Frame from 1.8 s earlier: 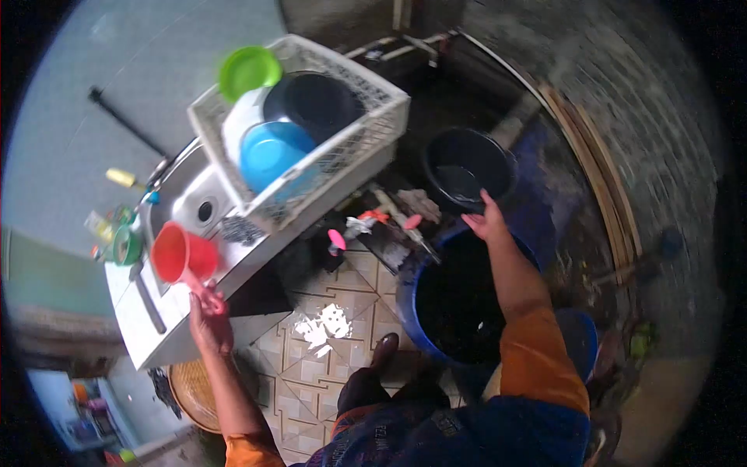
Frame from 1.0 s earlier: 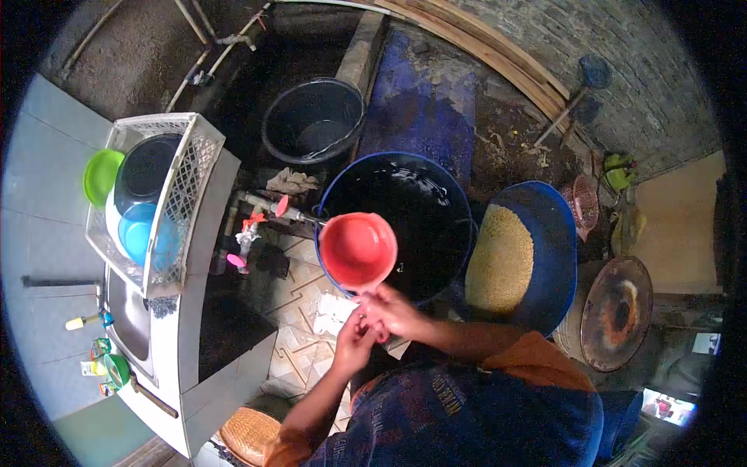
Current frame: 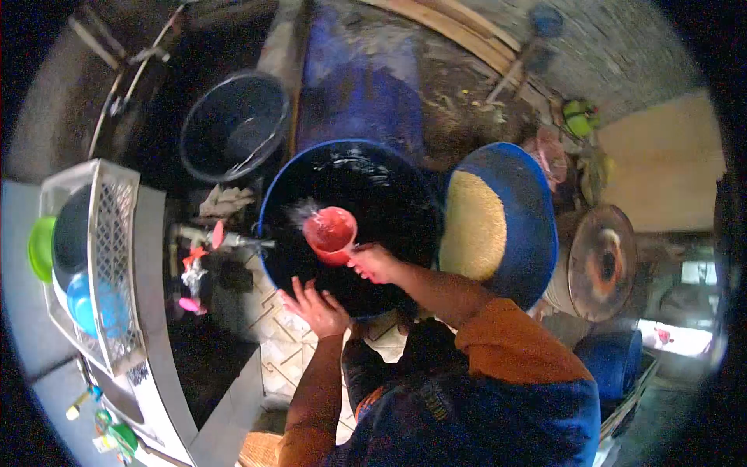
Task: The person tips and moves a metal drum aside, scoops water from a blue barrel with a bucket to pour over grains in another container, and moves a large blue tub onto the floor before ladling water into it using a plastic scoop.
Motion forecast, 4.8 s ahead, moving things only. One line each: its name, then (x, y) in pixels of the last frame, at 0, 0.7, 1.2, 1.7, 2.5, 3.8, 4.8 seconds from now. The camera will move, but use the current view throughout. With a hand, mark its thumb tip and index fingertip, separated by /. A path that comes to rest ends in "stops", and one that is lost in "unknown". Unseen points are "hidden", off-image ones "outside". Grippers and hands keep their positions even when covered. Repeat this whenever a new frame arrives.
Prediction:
red plastic water scoop: (331, 236) (520, 278) (517, 221) (535, 291) (584, 242) (506, 231) (484, 253)
left hand: (325, 288)/(312, 279) (326, 316)/(304, 303) (335, 349)/(310, 342) (382, 326)/(365, 314) (540, 230)/(537, 229) (455, 250)/(437, 235) (451, 252)/(436, 236)
right hand: (350, 248)/(349, 256) (529, 309)/(522, 308) (516, 223)/(516, 212) (540, 287)/(533, 284) (577, 303)/(582, 287) (509, 231)/(501, 228) (475, 249)/(467, 242)

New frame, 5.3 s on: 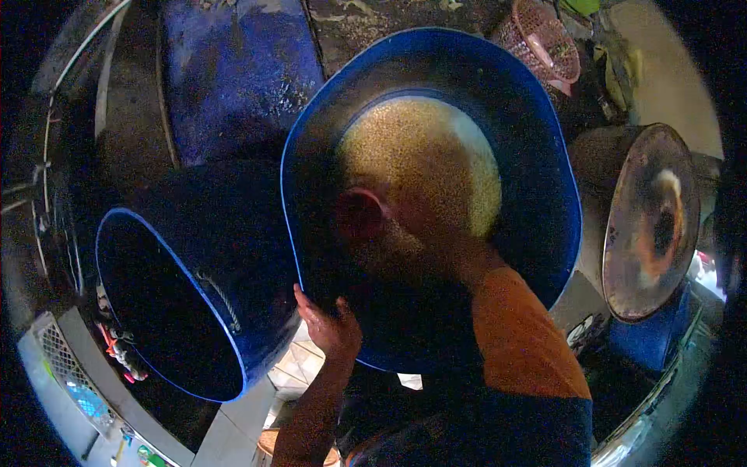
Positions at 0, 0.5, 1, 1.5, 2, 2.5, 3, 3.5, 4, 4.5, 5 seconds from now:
red plastic water scoop: (361, 216) (483, 176) (396, 194) (445, 179) (382, 182) (489, 217) (430, 245) (439, 257) (457, 258) (324, 368) (172, 457)
left hand: (341, 296)/(295, 284) (339, 298)/(293, 284) (343, 296)/(297, 283) (335, 299)/(290, 286) (340, 297)/(297, 283) (340, 298)/(296, 285) (340, 306)/(295, 289) (340, 300)/(297, 286) (344, 305)/(296, 293) (337, 364)/(343, 345) (269, 435)/(260, 412)
right hand: (390, 197)/(390, 182) (469, 172)/(472, 164) (403, 226)/(407, 216) (432, 184)/(437, 176) (403, 200)/(406, 189) (471, 203)/(474, 191) (429, 280)/(426, 264) (441, 306)/(448, 295) (460, 306)/(467, 298) outside/(375, 440) outside

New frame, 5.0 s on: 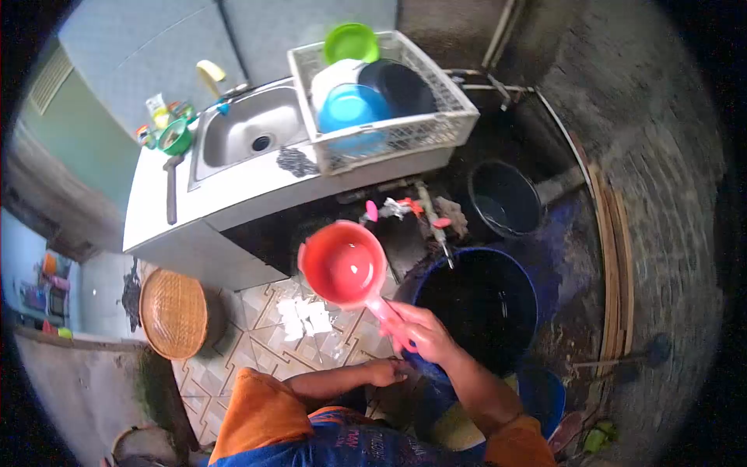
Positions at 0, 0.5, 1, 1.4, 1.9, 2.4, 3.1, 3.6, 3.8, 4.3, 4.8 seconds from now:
red plastic water scoop: (344, 266) (242, 179) (258, 165) stops
left hand: (406, 376)/(411, 362) (395, 368)/(398, 351) (390, 363)/(394, 349) (390, 359)/(397, 348) (456, 391)/(457, 388) (423, 433)/(430, 427) (399, 411)/(398, 406) (435, 464)/(433, 458) (445, 458)/(441, 454) (442, 466)/(439, 461) outside
right hand: (394, 318)/(379, 308) (269, 198)/(265, 196) (311, 189)/(309, 189) (461, 370)/(471, 364) (418, 466)/outside outside outside outside outside outside outside

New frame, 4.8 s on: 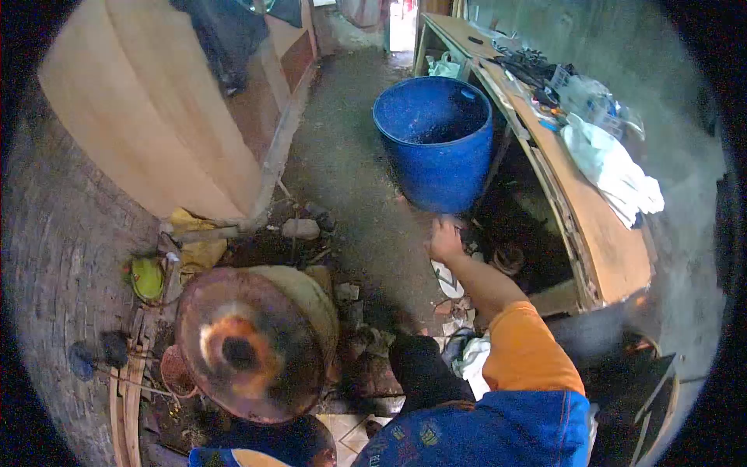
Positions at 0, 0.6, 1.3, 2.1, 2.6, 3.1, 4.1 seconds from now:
large blue tub with recessed handles: (434, 142) (436, 127) (423, 165) (397, 404) hidden hidden outside
left hand: (327, 432)/(334, 429) (369, 420)/(366, 417) (373, 398)/(374, 390) outside/(398, 442) outside outside (563, 449)/(551, 452)
right hand: (430, 235)/(437, 218) (435, 145)/(437, 139) (466, 91)/(466, 87) unknown

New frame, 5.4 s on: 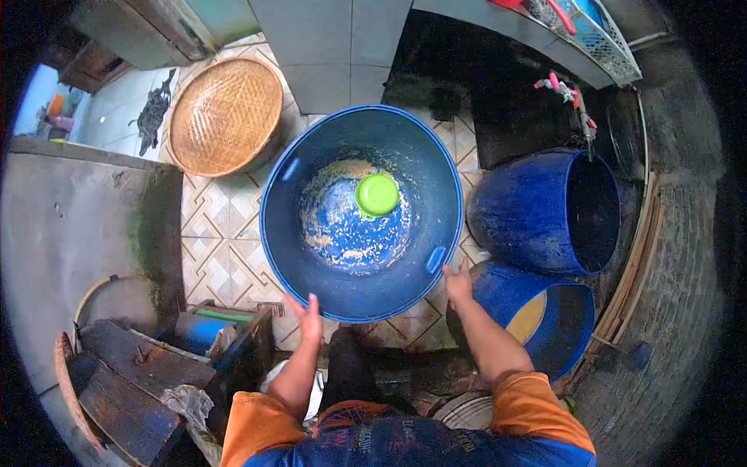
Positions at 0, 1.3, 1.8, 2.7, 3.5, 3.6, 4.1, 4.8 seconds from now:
red plastic water scoop: (514, 4) (514, 4) (514, 4) outside (555, 222) (553, 224) (551, 201) (424, 153)
large blue tub with recessed handles: (362, 214) (335, 195) stops
left hand: (312, 290)/(288, 288) (346, 312)/(341, 310) (367, 292)/(363, 291) (358, 314)/(345, 312) (449, 211)/(423, 205) (445, 221)/(419, 212) (405, 274)/(380, 269) (348, 312)/(333, 305)
right hand: (446, 265)/(466, 253) (485, 341)/(485, 339) (531, 287)/(530, 280) (568, 9)/(567, 14) (598, 227)/(597, 228) (585, 226)/(584, 227) (601, 208)/(595, 202) (508, 198)/(492, 186)

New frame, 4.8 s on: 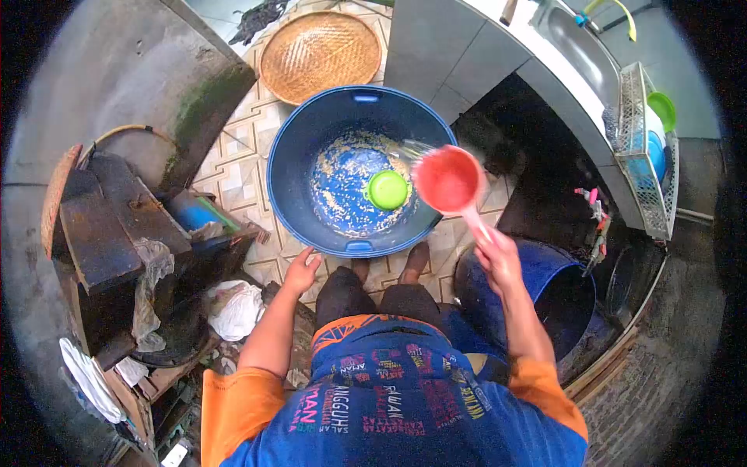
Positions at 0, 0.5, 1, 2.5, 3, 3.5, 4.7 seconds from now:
red plastic water scoop: (449, 182) (402, 184) (540, 185) (575, 312) (351, 216) (400, 209) (583, 318)
left hand: (320, 255)/(311, 245) (297, 279)/(290, 271) (332, 255)/(324, 244) (362, 256)/(352, 246) (306, 273)/(300, 263) (293, 264)/(288, 257) (337, 169)/(334, 173)
right hand: (480, 233)/(475, 221) (438, 200)/(437, 200) (529, 253)/(536, 238) (574, 352)/(573, 343) (383, 210)/(389, 220) (414, 200)/(408, 211) (557, 324)/(558, 323)

